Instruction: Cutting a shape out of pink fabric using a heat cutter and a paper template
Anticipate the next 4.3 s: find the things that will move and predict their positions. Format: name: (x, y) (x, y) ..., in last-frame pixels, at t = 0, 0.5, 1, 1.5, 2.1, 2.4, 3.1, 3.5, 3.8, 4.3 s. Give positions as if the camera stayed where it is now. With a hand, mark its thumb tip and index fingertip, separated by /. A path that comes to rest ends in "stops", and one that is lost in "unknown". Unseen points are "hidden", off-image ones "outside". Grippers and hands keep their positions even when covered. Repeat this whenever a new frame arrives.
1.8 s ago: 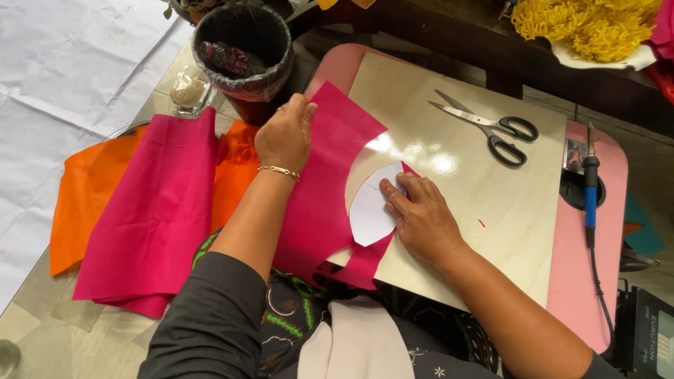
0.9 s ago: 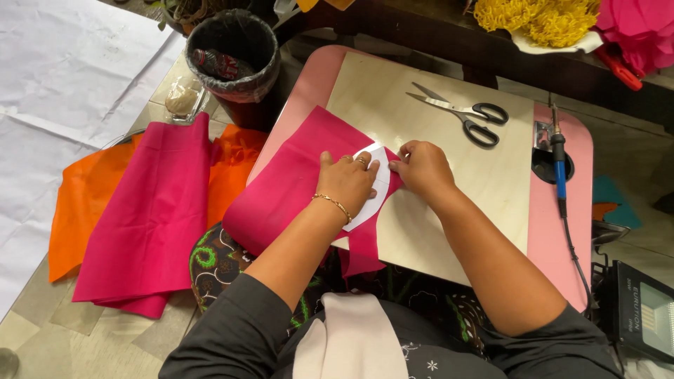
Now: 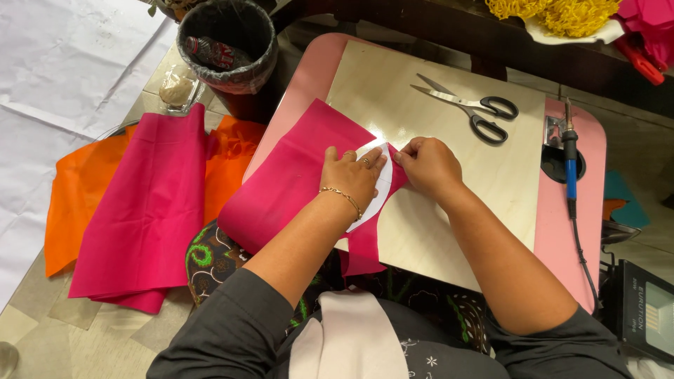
blue-handled heat cutter: (571, 165) (571, 165) (571, 165) (571, 163) (595, 165) (575, 199) (441, 192) (439, 192) (437, 192) (435, 196)
right hand: (401, 159)/(401, 162) (403, 158)/(400, 160) (405, 157)/(412, 150) (617, 187)/(578, 161) (602, 178)/(586, 169) (583, 210)/(592, 206) (444, 192)/(446, 189) (440, 191)/(442, 188) (440, 192)/(440, 189) (436, 200)/(436, 195)

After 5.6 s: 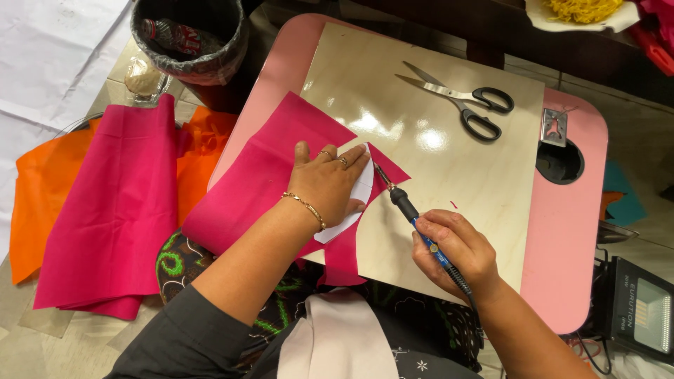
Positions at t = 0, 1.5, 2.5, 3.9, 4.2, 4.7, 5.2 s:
blue-handled heat cutter: (416, 221) (407, 252) (400, 267) (554, 172) stops
left hand: (362, 207)/(363, 156) (364, 204)/(366, 152) (364, 204)/(366, 152) (364, 204)/(366, 155) (361, 208)/(363, 159) (359, 198)/(361, 159) (357, 194)/(361, 158)
right hand: (419, 229)/(421, 228) (407, 260)/(410, 252) (401, 277)/(404, 271) (586, 185)/(564, 166) (473, 171)/(470, 161) (377, 162)/(383, 148) (370, 155)/(373, 153)

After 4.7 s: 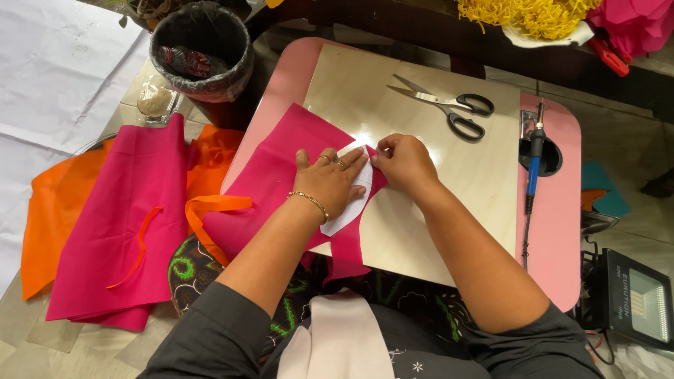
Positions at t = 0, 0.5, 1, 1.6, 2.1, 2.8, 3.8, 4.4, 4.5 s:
jagged pink fabric scrap: hidden hidden hidden (381, 176) (392, 196) (385, 170) (386, 173) stops
right hand: (377, 160)/(382, 148) (371, 152)/(373, 152) (377, 148)/(375, 147) (389, 162)/(390, 158) (402, 197)/(406, 179) (378, 208)/(377, 184) (368, 230)/(378, 191) (367, 216)/(382, 191) (368, 220)/(384, 195)

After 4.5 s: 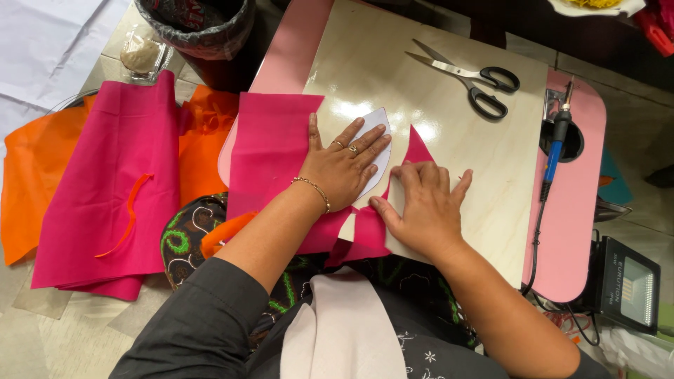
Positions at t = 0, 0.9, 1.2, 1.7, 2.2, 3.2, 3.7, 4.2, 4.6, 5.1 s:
pink fabric sheet with curved cutouts: (272, 163) (295, 209) (307, 224) (415, 216) stops
white paper petal template: (363, 157) (361, 155) (382, 156) (496, 107) (483, 153) (416, 187) stops
pink fabric petal: hidden hidden hidden (466, 82) (458, 122) (439, 99) (415, 45) (419, 90) outside outside
jagged pink fabric scrap: (413, 156) (447, 242) stops
left hand: (375, 167)/(388, 138) (321, 183)/(311, 148) (337, 180)/(329, 143) (373, 142)/(363, 106) (483, 150)/(491, 146) (457, 95)/(459, 85) outside outside (383, 156)/(386, 135) (368, 175)/(368, 129)
right hand: (377, 202)/(396, 175) (363, 158)/(371, 99) (396, 153)/(409, 109) (550, 104)/(573, 73) (548, 137)/(566, 91) (427, 155)/(451, 111) (461, 176)/(464, 155) (472, 135)/(485, 115) outside outside

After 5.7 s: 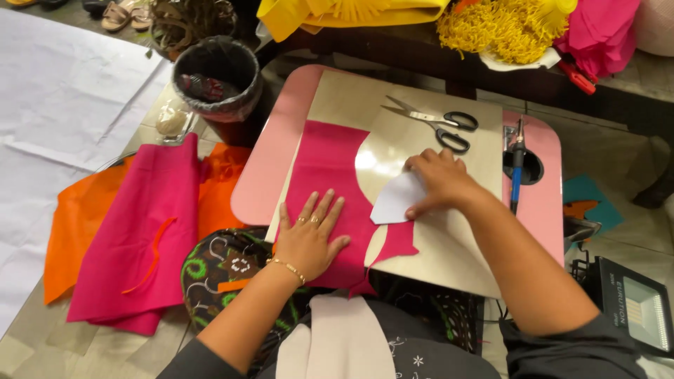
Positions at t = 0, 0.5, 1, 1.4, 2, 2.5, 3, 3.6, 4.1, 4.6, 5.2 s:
pink fabric sheet with curved cutouts: (326, 200) (336, 208) (338, 199) (345, 210) (334, 180) (331, 180) stops
white paper petal template: (402, 198) (461, 215) (399, 242) (410, 231) (425, 209) (425, 209) (425, 209) (425, 209) (425, 199) (428, 162) (421, 240)
black-handled scissors: (433, 120) (433, 120) (433, 120) (433, 120) (435, 122) (443, 173) (419, 218) (436, 144) (405, 127) (470, 81) (475, 111)
jagged pink fabric scrap: (398, 237) (410, 182) (417, 174) (417, 174) (417, 174) (417, 174) (417, 174) (417, 174) (421, 169) (453, 115) (437, 144)
wide orange fabric strip: (237, 284) (237, 284) (237, 284) (237, 284) (237, 284) (237, 284) (237, 284) (237, 284) (255, 230) (217, 261) (192, 304)
left hand: (350, 237)/(343, 202) (362, 196)/(351, 167) (352, 214)/(356, 190) (376, 200)/(378, 180) (366, 187)/(370, 163) (367, 187)/(369, 159) unknown
right hand: (408, 220)/(408, 168) (463, 213)/(468, 218) (401, 234)/(415, 234) (431, 232)/(445, 243) (465, 138)/(460, 127) (451, 201)/(448, 175) (423, 219)/(421, 229) (425, 179)/(442, 146) (414, 153)/(414, 131) (463, 106)/(477, 83) (446, 139)/(476, 114)

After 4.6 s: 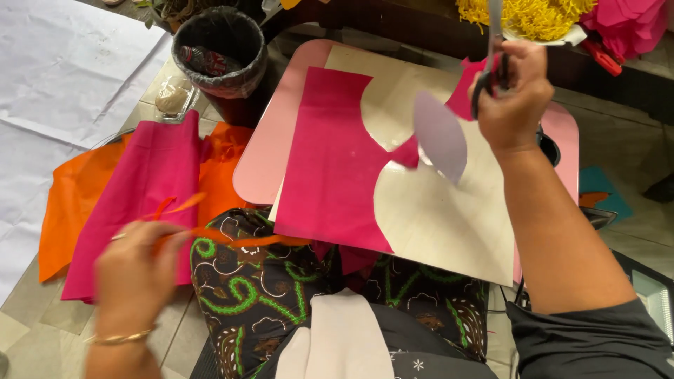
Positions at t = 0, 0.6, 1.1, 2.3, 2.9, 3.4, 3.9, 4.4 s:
pink fabric sheet with curved cutouts: (335, 158) (335, 158) (335, 158) (341, 147) (327, 141) (336, 135) (342, 132) (342, 133)
white paper petal template: (440, 137) (432, 217) (433, 216) (432, 229) (367, 182) (368, 172) stops
black-handled scissors: (492, 47) (500, 75) (551, 283) (454, 146) stops
jagged pink fabric scrap: (465, 93) (448, 122) (510, 357) hidden hidden hidden hidden hidden
wide orange fabric strip: (216, 236) (190, 283) stops
left hand: (186, 236)/(181, 234) (354, 228)/(348, 186) (419, 253)/(416, 234) (347, 195)/(348, 162) (329, 181)/(327, 158) (375, 189)/(366, 150) (366, 196)/(357, 156) (369, 201)/(355, 158)
right hand: (482, 75)/(501, 48) (466, 105)/(501, 76) (526, 347)/(520, 289) (445, 241)/(453, 198) (357, 154)/(350, 160) (389, 217)/(391, 212) (390, 222)/(396, 224) (391, 221)/(397, 223)

